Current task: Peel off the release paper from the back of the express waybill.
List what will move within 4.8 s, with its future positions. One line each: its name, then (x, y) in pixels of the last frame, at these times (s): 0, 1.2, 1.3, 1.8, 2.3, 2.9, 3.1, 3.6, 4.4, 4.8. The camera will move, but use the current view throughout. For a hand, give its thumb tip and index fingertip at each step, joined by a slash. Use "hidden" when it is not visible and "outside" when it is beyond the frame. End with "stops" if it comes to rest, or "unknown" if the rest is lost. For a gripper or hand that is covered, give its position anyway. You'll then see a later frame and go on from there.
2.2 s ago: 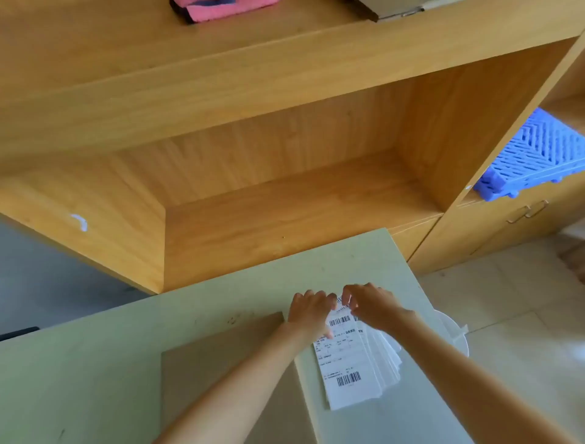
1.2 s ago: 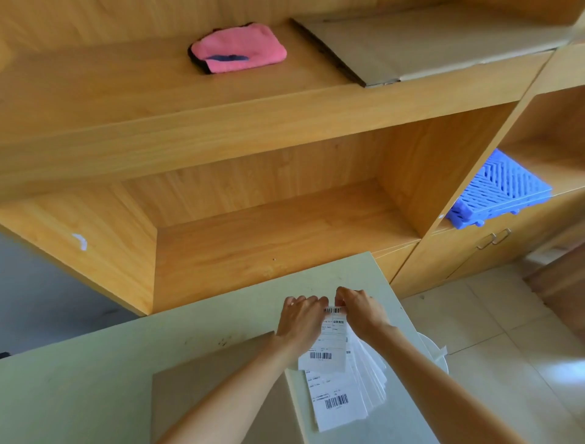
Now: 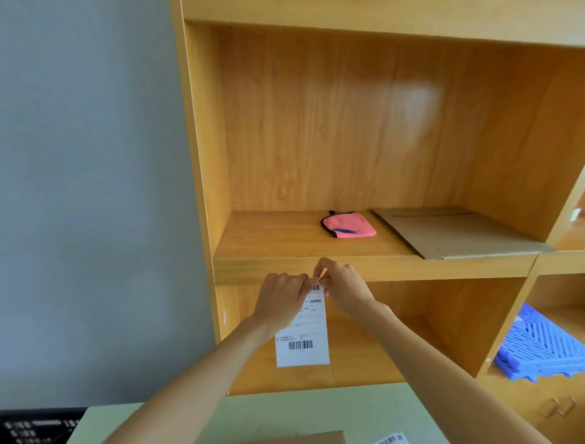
white express waybill: (303, 326) (279, 313) (279, 315) (299, 314) (307, 320) (316, 321) (319, 322) (304, 313) (290, 239) (286, 221)
translucent white release paper: hidden hidden hidden hidden hidden hidden hidden hidden (298, 276) (296, 294)
left hand: (313, 276)/(303, 290) (295, 271)/(295, 278) (295, 271)/(294, 279) (304, 284)/(306, 279) (306, 285)/(305, 286) (299, 290)/(299, 287) (299, 289)/(300, 286) (292, 270)/(298, 270) (276, 193)/(275, 193) (267, 172)/(268, 172)
right hand: (330, 279)/(317, 278) (323, 273)/(309, 280) (324, 274)/(310, 281) (326, 278)/(316, 287) (327, 282)/(317, 291) (332, 282)/(325, 290) (325, 279)/(324, 281) (316, 274)/(322, 281) (326, 284)/(319, 277) (328, 310)/(329, 318)

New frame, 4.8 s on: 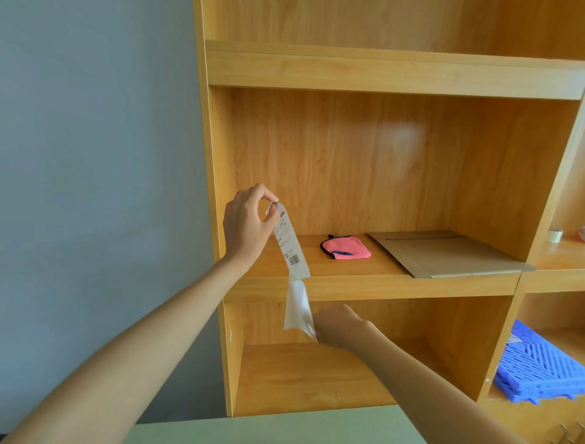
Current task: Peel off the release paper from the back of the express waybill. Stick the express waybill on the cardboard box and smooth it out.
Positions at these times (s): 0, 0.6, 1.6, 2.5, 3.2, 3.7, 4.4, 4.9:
white express waybill: (289, 243) (315, 280) (406, 418) (383, 436) (326, 438) outside outside outside
translucent white release paper: (298, 309) (344, 373) outside outside stops
left hand: (273, 203)/(273, 202) (297, 227)/(303, 231) (400, 362)/(407, 368) (369, 378)/(379, 387) (312, 391)/(299, 402) (297, 438)/outside outside outside
right hand: (326, 323)/(327, 331) (353, 348)/(349, 347) outside (393, 393)/(389, 421) (324, 398)/(337, 411) outside outside outside

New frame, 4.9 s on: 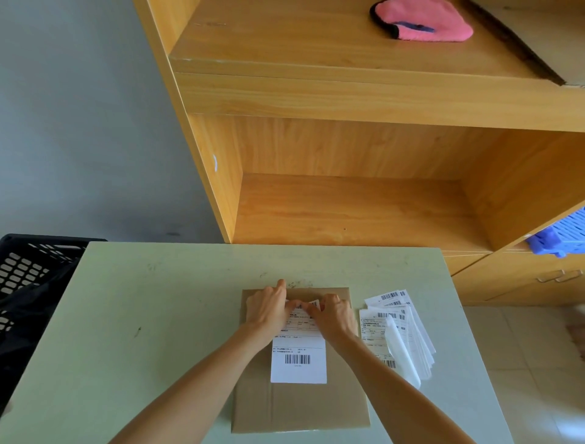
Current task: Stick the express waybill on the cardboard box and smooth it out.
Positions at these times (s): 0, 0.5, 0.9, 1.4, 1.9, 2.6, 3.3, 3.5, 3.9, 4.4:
left hand: (301, 298)/(280, 287) (298, 297)/(277, 298) (291, 296)/(265, 304) (288, 294)/(268, 299) (298, 316)/(284, 287) (295, 329)/(284, 301) (289, 354)/(277, 323) (272, 354)/(266, 327) (292, 370)/(278, 339) (269, 373)/(270, 343)
right hand: (300, 299)/(321, 311) (297, 300)/(326, 306) (304, 298)/(326, 307) (310, 297)/(333, 314) (305, 310)/(331, 285) (312, 325)/(333, 297) (310, 353)/(327, 317) (326, 353)/(332, 322) (306, 373)/(321, 333) (331, 371)/(329, 337)

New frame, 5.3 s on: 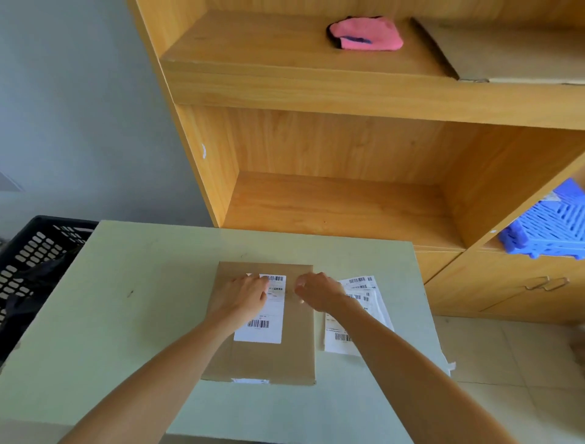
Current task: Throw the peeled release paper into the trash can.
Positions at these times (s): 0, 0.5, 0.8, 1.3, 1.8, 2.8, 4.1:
translucent white release paper: (373, 311) (373, 311) (373, 311) (363, 322) (382, 307) (547, 327) (455, 359)
left hand: (259, 286)/(264, 287) (315, 232)/(315, 240) (346, 247)/(346, 255) (341, 311)/(368, 309) (376, 299)/(375, 298) (533, 318)/(525, 311) (439, 348)/(442, 348)
right hand: (301, 287)/(296, 290) (343, 266)/(338, 273) (346, 316)/(353, 294) (363, 341)/(373, 328) (391, 312)/(391, 310) (567, 328)/(557, 323) (471, 363)/(457, 357)

